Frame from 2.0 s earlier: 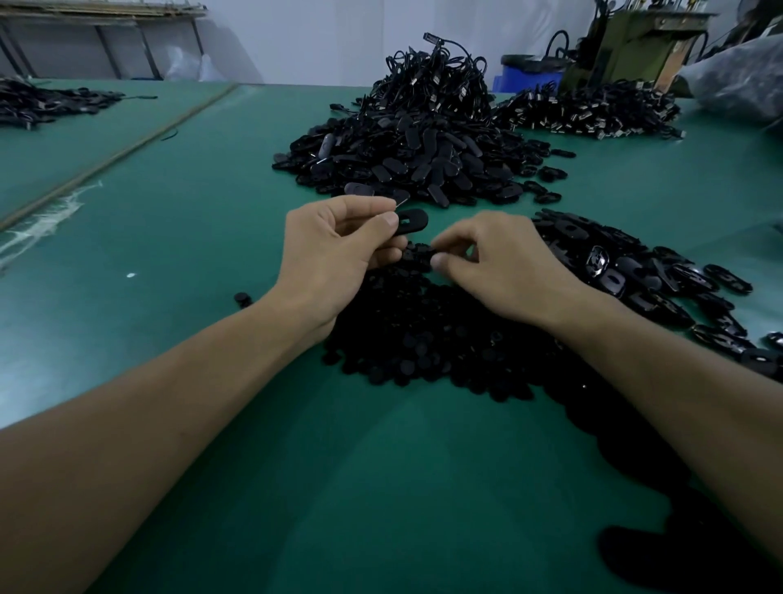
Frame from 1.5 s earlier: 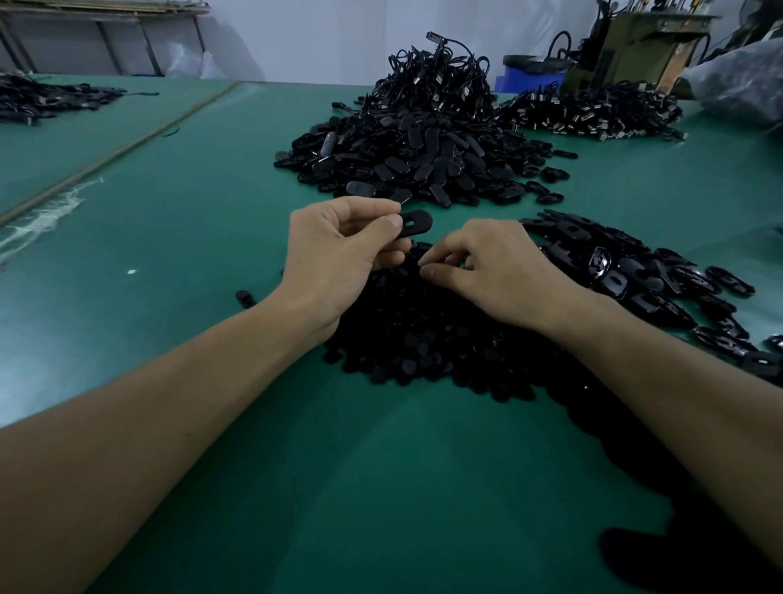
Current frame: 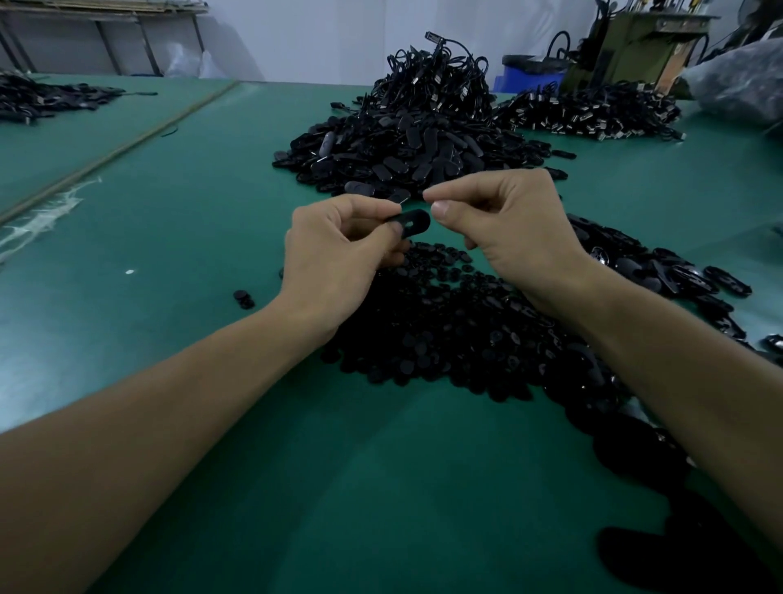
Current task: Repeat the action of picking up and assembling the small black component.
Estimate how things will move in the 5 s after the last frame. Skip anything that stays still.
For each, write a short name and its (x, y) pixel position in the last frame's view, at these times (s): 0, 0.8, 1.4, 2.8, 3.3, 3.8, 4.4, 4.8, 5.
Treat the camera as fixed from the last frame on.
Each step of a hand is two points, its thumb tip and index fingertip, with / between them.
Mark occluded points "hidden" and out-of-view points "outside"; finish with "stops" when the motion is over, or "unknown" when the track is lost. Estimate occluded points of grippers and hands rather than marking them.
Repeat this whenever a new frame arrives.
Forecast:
black oval plastic shell: (410, 224) (410, 220) (414, 217) (412, 224) (417, 228) (416, 228) (362, 199) (352, 218) (350, 219)
left hand: (396, 227)/(398, 215) (409, 226)/(409, 210) (409, 225)/(412, 207) (409, 229)/(406, 211) (414, 237)/(413, 219) (415, 238)/(414, 222) (360, 203)/(362, 178) (360, 211)/(348, 200) (358, 217)/(351, 207)
right hand: (436, 204)/(425, 194) (425, 220)/(426, 219) (427, 214)/(431, 212) (422, 220)/(417, 204) (427, 231)/(430, 225) (424, 229)/(429, 228) (499, 241)/(499, 229) (514, 246)/(495, 234) (509, 230)/(487, 220)

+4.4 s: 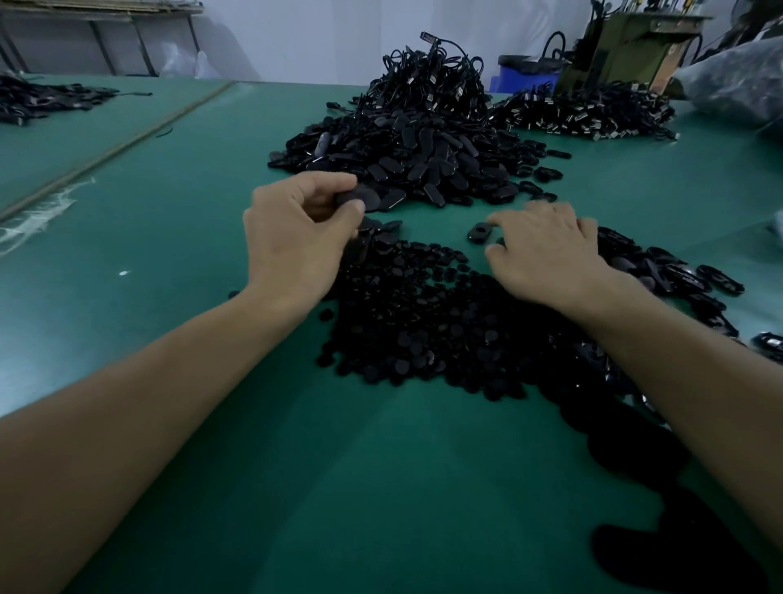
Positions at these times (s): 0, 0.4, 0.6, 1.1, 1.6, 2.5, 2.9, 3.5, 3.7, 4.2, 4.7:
black oval plastic shell: (357, 200) (348, 219) (345, 219) hidden hidden hidden hidden hidden hidden hidden hidden
black oval plastic shell: hidden hidden hidden (420, 235) (417, 225) (405, 227) (400, 224) (397, 226) (398, 226) (399, 227) (406, 224)
left hand: (356, 203)/(357, 178) (356, 211)/(343, 200) (354, 218)/(347, 207) (384, 202)/(393, 203) (402, 227)/(406, 213) (394, 230)/(396, 215) (387, 229)/(389, 213) (386, 230)/(387, 215) (387, 231)/(387, 217) (388, 230)/(391, 216) (400, 228)/(403, 210)
right hand: (495, 241)/(495, 228) (509, 246)/(490, 234) (504, 230)/(482, 220) (429, 219)/(432, 213) (431, 212)/(430, 211) (428, 240)/(430, 253) (432, 242)/(426, 246) (433, 226)/(423, 227) (428, 226)/(420, 222) (424, 228)/(424, 210) (417, 217)/(419, 213)

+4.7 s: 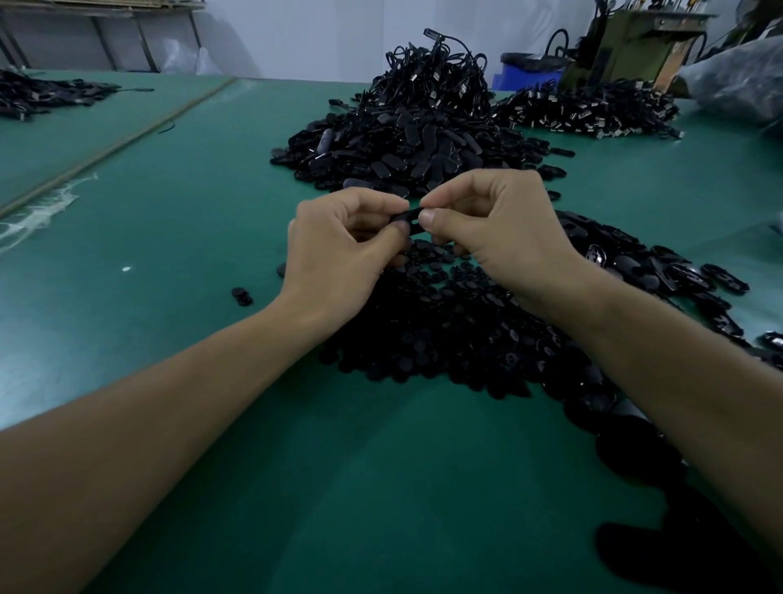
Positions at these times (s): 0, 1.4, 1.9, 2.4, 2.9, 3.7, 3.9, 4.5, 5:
black oval plastic shell: (410, 222) (408, 227) (409, 230) (408, 231) (341, 188) hidden hidden hidden hidden
black oval plastic shell: hidden hidden hidden hidden hidden (470, 237) (431, 230) (406, 213) (410, 222)
left hand: (404, 226)/(407, 207) (407, 233)/(403, 210) (413, 238)/(408, 222) (404, 234)/(400, 219) (344, 188)/(333, 165) (386, 193)/(397, 192) (417, 225)/(423, 222) (392, 219)/(397, 207) (396, 226)/(401, 212)
right hand: (421, 215)/(423, 211) (424, 226)/(417, 216) (422, 228)/(421, 222) (432, 214)/(415, 211) (518, 241)/(497, 243) (454, 216)/(458, 203) (436, 216)/(435, 204) (428, 252)/(430, 249) (425, 271)/(427, 277)

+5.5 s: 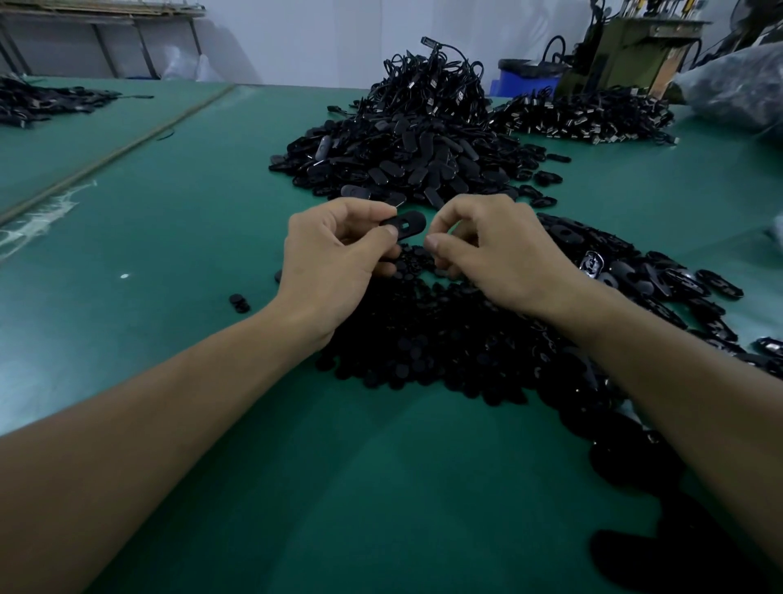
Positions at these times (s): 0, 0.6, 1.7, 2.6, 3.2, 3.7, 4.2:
small round black button: hidden hidden (424, 210) (414, 217) stops
right hand: (427, 238)/(429, 246) (434, 239)/(436, 232) (427, 219)/(425, 213) (424, 214)/(416, 212) (418, 222)/(406, 213) (419, 225)/(411, 218) (419, 224)/(418, 218)

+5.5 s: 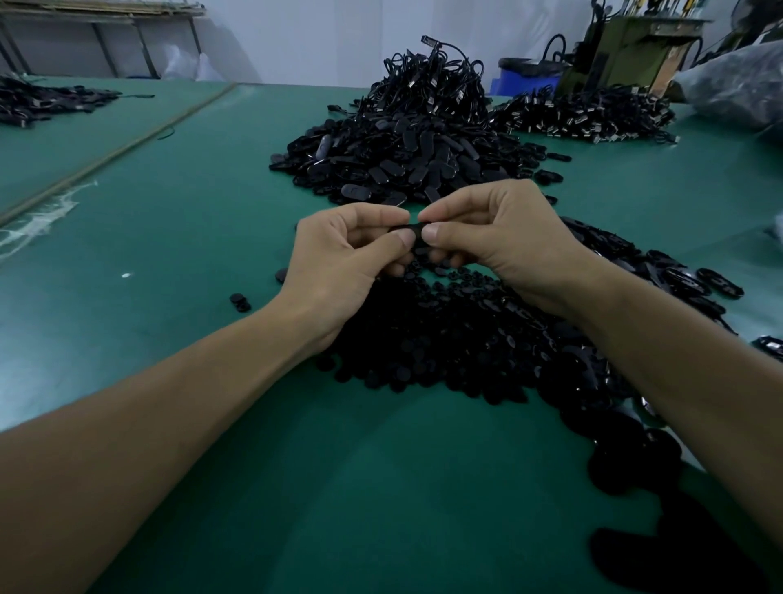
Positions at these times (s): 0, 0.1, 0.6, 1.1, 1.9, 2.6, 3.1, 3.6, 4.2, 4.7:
black oval plastic shell: (414, 235) (414, 235) (415, 231) (417, 234) (417, 233) (417, 241) (405, 230) (409, 225) (404, 226) (397, 225)
left hand: (408, 240)/(406, 224) (408, 239)/(406, 225) (412, 238)/(409, 225) (413, 240)/(409, 224) (413, 242)/(409, 226) (413, 249)/(405, 239) (405, 242)/(401, 224) stops
right hand: (425, 234)/(423, 227) (425, 239)/(423, 230) (426, 233)/(427, 228) (426, 238)/(427, 228) (426, 238)/(428, 229) (427, 244)/(428, 239) (419, 235)/(414, 219) (425, 216)/(427, 214) (416, 225)/(416, 218) (411, 232)/(401, 218)

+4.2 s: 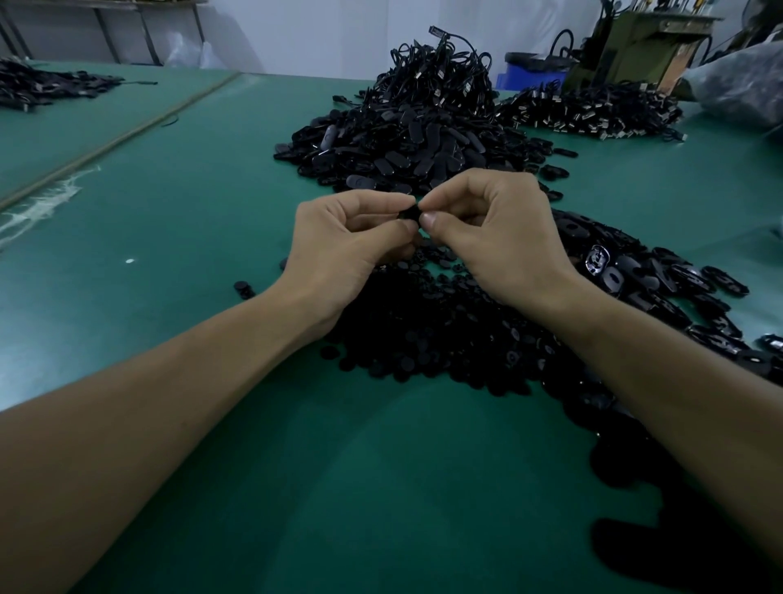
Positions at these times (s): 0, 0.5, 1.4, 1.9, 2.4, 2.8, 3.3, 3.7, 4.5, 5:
black oval plastic shell: (411, 216) (405, 215) (421, 223) (399, 211) (354, 217) (353, 215) hidden hidden hidden hidden
black oval plastic shell: hidden hidden hidden hidden (485, 228) (485, 231) (486, 234) (425, 239) (425, 218) (415, 219)
left hand: (411, 231)/(411, 210) (407, 223)/(406, 211) (420, 232)/(420, 218) (393, 213)/(396, 200) (359, 205)/(358, 205) (354, 209)/(346, 208) (369, 190)/(373, 189) (423, 221)/(426, 222) (408, 223)/(414, 206) (401, 220)/(403, 212)
right hand: (424, 215)/(424, 208) (418, 221)/(409, 207) (431, 223)/(433, 216) (466, 209)/(444, 199) (504, 236)/(499, 216) (487, 241)/(477, 245) (480, 240)/(478, 225) (434, 243)/(424, 214) (440, 220)/(437, 214) (427, 261)/(432, 250)

